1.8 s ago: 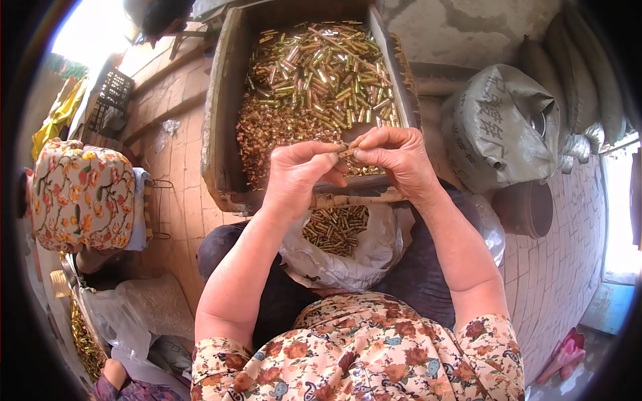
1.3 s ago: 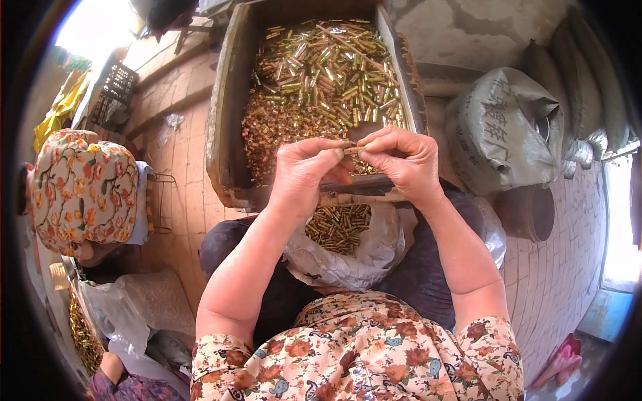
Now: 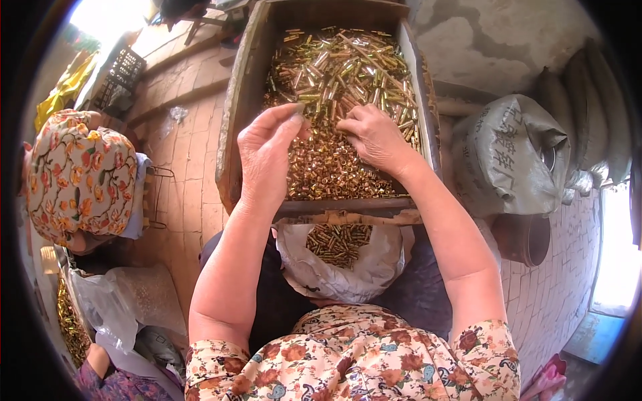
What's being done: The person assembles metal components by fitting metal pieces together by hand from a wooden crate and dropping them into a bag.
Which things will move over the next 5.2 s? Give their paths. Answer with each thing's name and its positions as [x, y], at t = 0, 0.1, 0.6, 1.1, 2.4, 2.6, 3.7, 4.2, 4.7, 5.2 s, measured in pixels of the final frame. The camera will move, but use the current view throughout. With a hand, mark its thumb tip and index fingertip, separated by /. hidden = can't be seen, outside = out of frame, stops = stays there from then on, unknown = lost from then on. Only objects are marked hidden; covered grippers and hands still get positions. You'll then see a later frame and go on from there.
brass-colored metal sleeve: hidden hidden hidden hidden [364, 155] [362, 153] [361, 149] [358, 152] [363, 158] [377, 189]
left hand: [298, 119]/[302, 107] [305, 119]/[309, 107] [336, 139]/[337, 127] [349, 146]/[352, 140] [353, 146]/[355, 142] [350, 147]/[354, 142] [348, 145]/[352, 143] [349, 152]/[352, 149] [354, 162]/[356, 156] [365, 193]/[368, 189]
right hand: [353, 131]/[342, 125] [357, 136]/[348, 132] [379, 160]/[376, 152] [382, 151]/[380, 143] [370, 166]/[367, 150] [365, 167]/[360, 144] [376, 149]/[375, 146] [370, 153]/[369, 151] [372, 160]/[373, 157] [387, 187]/[385, 183]

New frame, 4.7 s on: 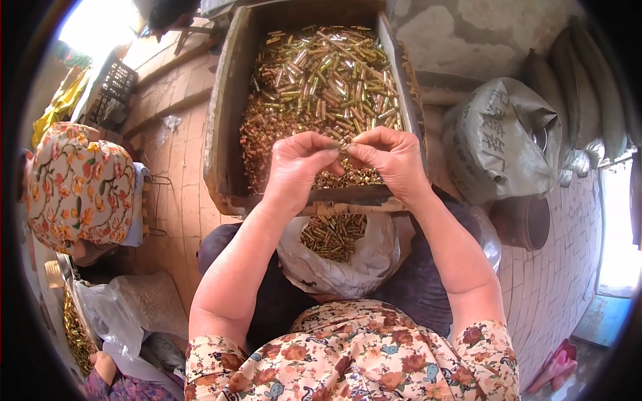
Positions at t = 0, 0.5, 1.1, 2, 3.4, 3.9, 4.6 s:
brass-colored metal sleeve: [343, 147] [360, 176] hidden hidden hidden hidden hidden
brass-colored metal sleeve: hidden hidden hidden hidden [352, 138] [344, 146] [350, 160]
left hand: [335, 151]/[336, 146] [348, 181]/[352, 177] [325, 150]/[326, 143] [330, 143]/[335, 134] [337, 141]/[341, 135] [334, 150]/[336, 144] [341, 164]/[342, 155]
right hand: [353, 149]/[353, 146] [369, 174]/[367, 170] [369, 180]/[365, 173] [357, 141]/[359, 137] [366, 133]/[365, 130] [359, 140]/[358, 139] [362, 153]/[362, 150]

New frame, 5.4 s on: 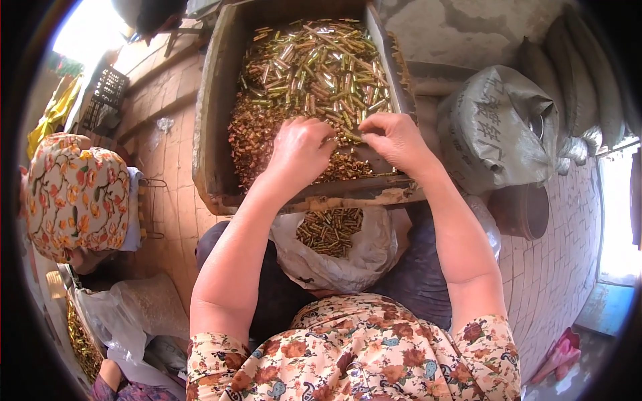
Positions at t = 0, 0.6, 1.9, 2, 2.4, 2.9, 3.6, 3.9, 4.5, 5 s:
brass-colored metal sleeve: hidden hidden [343, 133] [342, 133] [338, 134] [336, 141] [350, 155] [357, 192] hidden hidden
left hand: [331, 142]/[330, 135] [327, 146]/[333, 140] [325, 135]/[327, 129] [325, 136]/[327, 130] [325, 137]/[326, 131] [328, 147]/[327, 142] [340, 161]/[343, 152] [352, 201]/[357, 195] [348, 159]/[347, 153] [349, 154]/[342, 155]
right hand: [368, 137]/[364, 129] [357, 141]/[348, 125] [354, 127]/[354, 128] [353, 127]/[353, 128] [350, 131]/[351, 132] [348, 138]/[349, 137] [361, 148]/[361, 144] [369, 187]/[366, 180] [373, 143]/[367, 136] [372, 141]/[372, 142]

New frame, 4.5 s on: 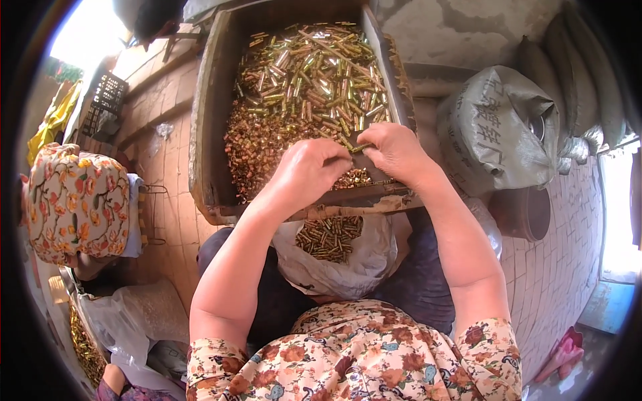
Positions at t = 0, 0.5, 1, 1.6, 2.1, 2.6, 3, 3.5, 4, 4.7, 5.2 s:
brass-colored metal sleeve: hidden hidden [351, 140] [335, 147] [334, 143] [335, 153] [348, 209] hidden hidden hidden hidden
left hand: [345, 167]/[344, 160] [346, 161]/[340, 161] [338, 146]/[336, 143] [321, 145]/[324, 138] [320, 145]/[324, 143] [321, 153]/[325, 145] [341, 206]/[345, 201] [281, 124]/[282, 113] [296, 149]/[307, 139] [302, 150]/[305, 147] [308, 149]/[310, 145]
right hand: [370, 149]/[365, 142] [370, 147]/[369, 148] [368, 145]/[369, 143] [346, 150]/[345, 148] [346, 139]/[346, 138] [348, 146]/[346, 143] [360, 202]/[352, 196] [350, 109]/[348, 85] [342, 135]/[335, 131] [342, 154]/[341, 145] [341, 157]/[332, 135]

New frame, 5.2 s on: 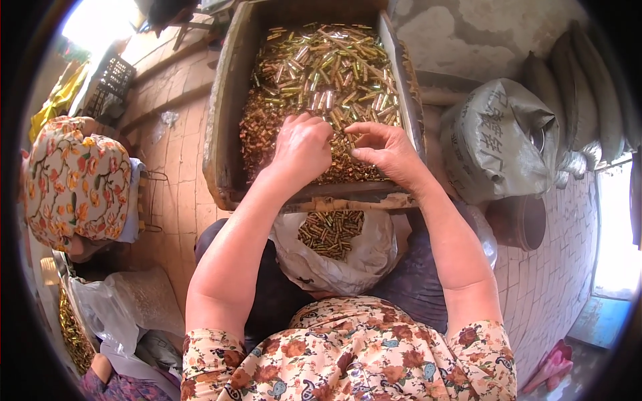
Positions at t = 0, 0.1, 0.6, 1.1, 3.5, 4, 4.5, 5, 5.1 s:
brass-colored metal sleeve: hidden hidden [346, 137] [344, 135] [354, 163] hidden hidden hidden hidden
left hand: [321, 142]/[324, 139] [324, 138]/[327, 132] [331, 137]/[336, 132] [328, 135]/[334, 128] [343, 165]/[349, 162] [309, 130]/[305, 125] [306, 141]/[312, 136] [326, 140]/[332, 137] [327, 142]/[332, 137]
right hand: [354, 153]/[347, 131] [354, 147]/[351, 129] [360, 132]/[365, 127] [358, 131]/[360, 126] [364, 159]/[364, 153] [359, 146]/[358, 140] [353, 129]/[352, 117] [355, 143]/[349, 130] [357, 139]/[354, 130]

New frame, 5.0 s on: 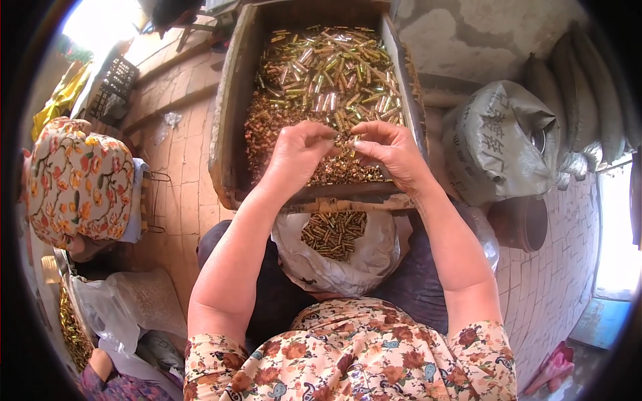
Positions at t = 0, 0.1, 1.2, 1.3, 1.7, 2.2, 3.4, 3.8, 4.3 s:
brass-colored metal sleeve: [353, 141] [355, 145] [344, 148] [345, 146] [347, 145] [344, 145] [348, 155] [352, 172] [356, 213]
left hand: [329, 142]/[335, 138] [331, 143]/[336, 138] [334, 145]/[336, 135] [335, 147]/[337, 136] [335, 147]/[337, 138] [332, 143]/[336, 139] [339, 162]/[342, 151] [343, 174]/[345, 167] [345, 212]/[348, 206]
right hand: [358, 144]/[352, 131] [361, 141]/[357, 131] [354, 155]/[351, 147] [355, 154]/[352, 146] [359, 149]/[357, 143] [357, 147]/[357, 143] [359, 155]/[361, 147] [362, 165]/[365, 156] [367, 217]/[361, 207]

